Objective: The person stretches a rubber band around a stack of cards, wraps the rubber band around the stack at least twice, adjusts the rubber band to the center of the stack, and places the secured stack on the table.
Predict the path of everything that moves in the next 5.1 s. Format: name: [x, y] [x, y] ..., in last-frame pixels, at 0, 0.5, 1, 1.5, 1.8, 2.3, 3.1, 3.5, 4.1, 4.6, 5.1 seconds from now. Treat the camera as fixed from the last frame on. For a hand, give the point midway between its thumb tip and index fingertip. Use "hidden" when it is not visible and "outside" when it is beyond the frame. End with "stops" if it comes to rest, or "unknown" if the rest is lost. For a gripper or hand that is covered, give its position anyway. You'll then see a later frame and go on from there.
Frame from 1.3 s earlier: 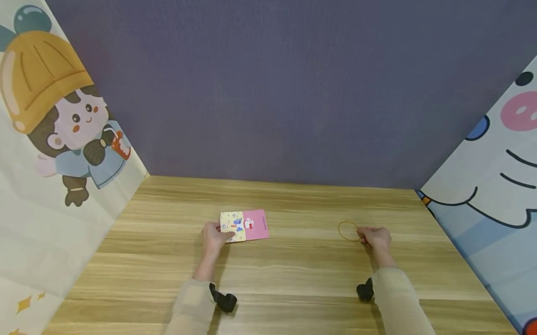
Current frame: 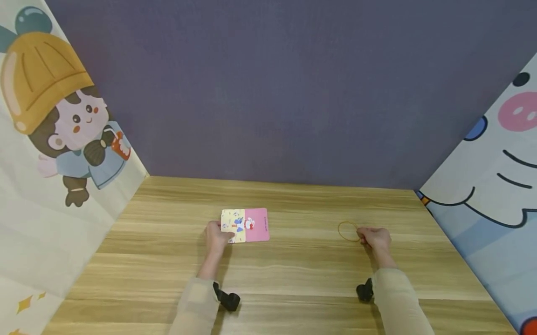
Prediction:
stack of pink and yellow cards: [245, 225] [245, 224] [244, 225] [245, 226] [248, 225] [254, 227] [265, 226] [269, 225] [274, 221] [279, 220] [281, 219]
yellow rubber band: [348, 231] [348, 231] [348, 231] [348, 230] [351, 234] [350, 235] [341, 235] [335, 236] [322, 232] [317, 232] [317, 234]
left hand: [229, 233] [229, 228] [229, 233] [230, 233] [233, 232] [240, 234] [250, 232] [254, 230] [259, 226] [262, 222] [263, 221]
right hand: [363, 234] [364, 233] [361, 229] [361, 227] [361, 226] [359, 227] [351, 230] [344, 231] [328, 226] [321, 229] [317, 231]

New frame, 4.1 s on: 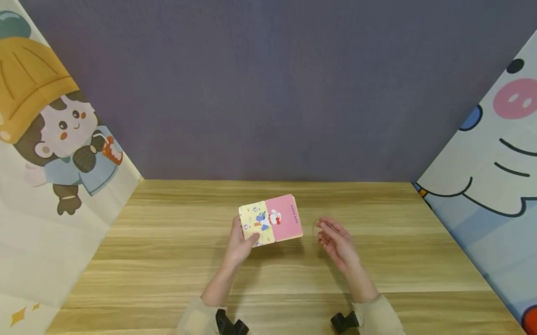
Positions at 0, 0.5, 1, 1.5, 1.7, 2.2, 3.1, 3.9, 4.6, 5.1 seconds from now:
stack of pink and yellow cards: [270, 221] [275, 219] [277, 219] [279, 220] [279, 220] [280, 219] [285, 219] stops
right hand: [324, 224] [318, 227] [314, 229] [314, 231] [314, 231] [314, 232] [318, 231] [327, 225] [325, 220] [321, 221]

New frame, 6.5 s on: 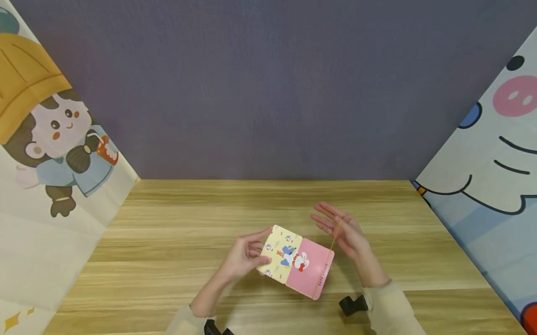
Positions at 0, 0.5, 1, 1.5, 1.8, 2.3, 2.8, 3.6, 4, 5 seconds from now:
stack of pink and yellow cards: [294, 262] [294, 268] [294, 269] [293, 271] [292, 270] [292, 268] [290, 265] [289, 261] [288, 245] [290, 230]
yellow rubber band: [333, 242] [322, 250] [325, 259] [325, 261] [325, 257] [322, 262] [319, 264] [319, 250] [314, 242] [312, 229]
left hand: [273, 247] [272, 251] [272, 252] [273, 254] [272, 253] [270, 251] [268, 249] [265, 247] [261, 239] [262, 229]
right hand: [328, 211] [322, 215] [325, 213] [325, 221] [321, 221] [318, 220] [320, 227] [318, 231] [316, 241] [305, 244]

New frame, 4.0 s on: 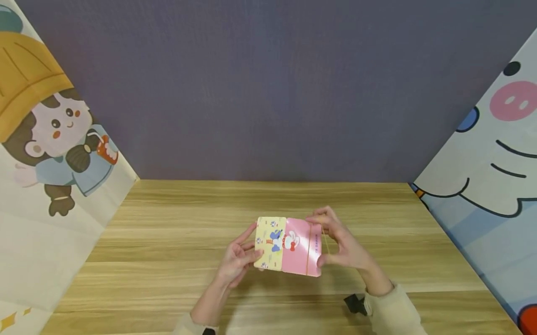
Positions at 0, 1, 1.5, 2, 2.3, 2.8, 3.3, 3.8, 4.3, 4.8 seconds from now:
stack of pink and yellow cards: [287, 246] [290, 231] [290, 230] [290, 233] [290, 232] [288, 227] [289, 226] [291, 225] [289, 228] [288, 229]
yellow rubber band: [313, 243] [311, 229] [308, 229] [310, 232] [310, 232] [307, 226] stops
right hand: [316, 241] [304, 244] [314, 232] [324, 223] [325, 221] [321, 222] [322, 224] [323, 223] [321, 225] [320, 226]

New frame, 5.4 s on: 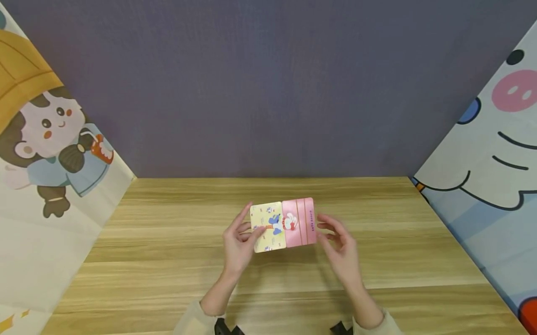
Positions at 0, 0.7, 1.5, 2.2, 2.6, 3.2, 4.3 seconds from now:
stack of pink and yellow cards: [284, 225] [287, 229] [289, 231] [290, 235] stops
yellow rubber band: [302, 222] [306, 227] [308, 229] [310, 234] stops
left hand: [259, 217] [262, 221] [265, 223] [268, 227] stops
right hand: [321, 227] [323, 218] [319, 210] [313, 216] stops

